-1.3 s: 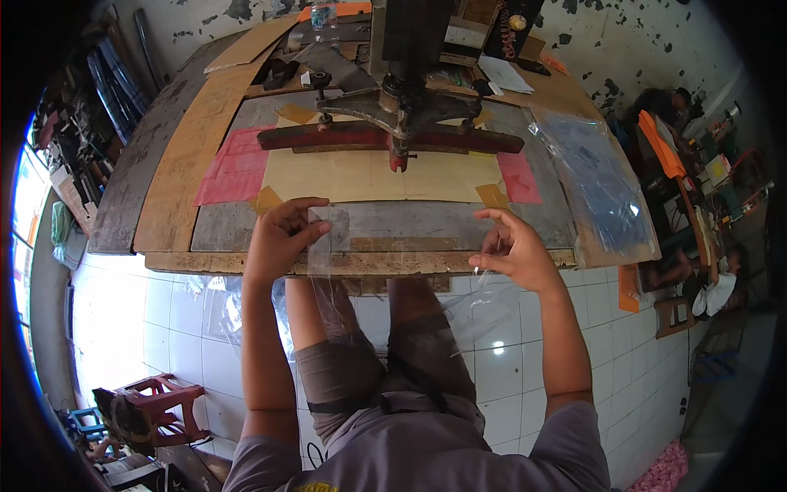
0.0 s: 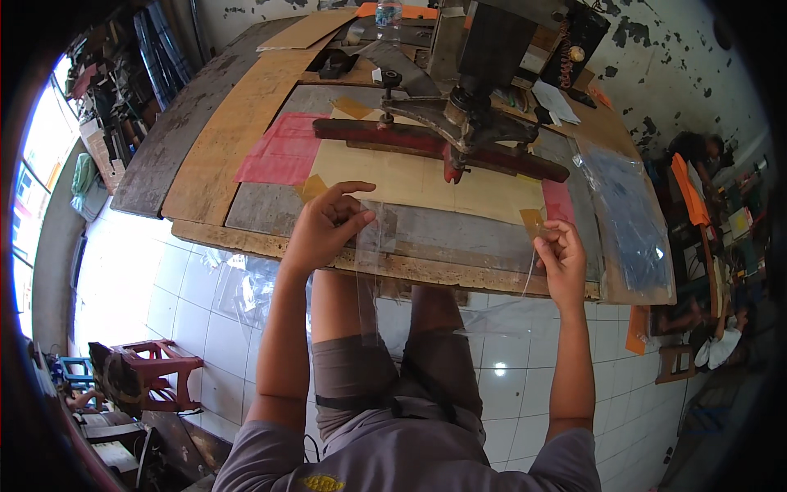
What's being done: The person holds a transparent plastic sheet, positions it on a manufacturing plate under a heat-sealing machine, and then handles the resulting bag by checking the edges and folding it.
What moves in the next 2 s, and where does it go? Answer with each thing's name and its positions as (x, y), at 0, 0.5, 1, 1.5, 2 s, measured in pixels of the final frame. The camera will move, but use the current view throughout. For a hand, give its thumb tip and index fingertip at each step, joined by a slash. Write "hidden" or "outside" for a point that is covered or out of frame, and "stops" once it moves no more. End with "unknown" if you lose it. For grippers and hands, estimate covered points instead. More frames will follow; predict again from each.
transparent plastic sheet: (443, 280) (444, 264) (446, 252) (451, 249) (455, 244)
left hand: (372, 217)/(372, 188) (375, 180)/(374, 172) (371, 182)/(378, 171) (386, 221)/(385, 176) (390, 210)/(389, 169)
right hand: (539, 239)/(542, 224) (524, 216)/(522, 206) (521, 208)/(515, 200) (516, 226)/(519, 200) (515, 218)/(518, 191)

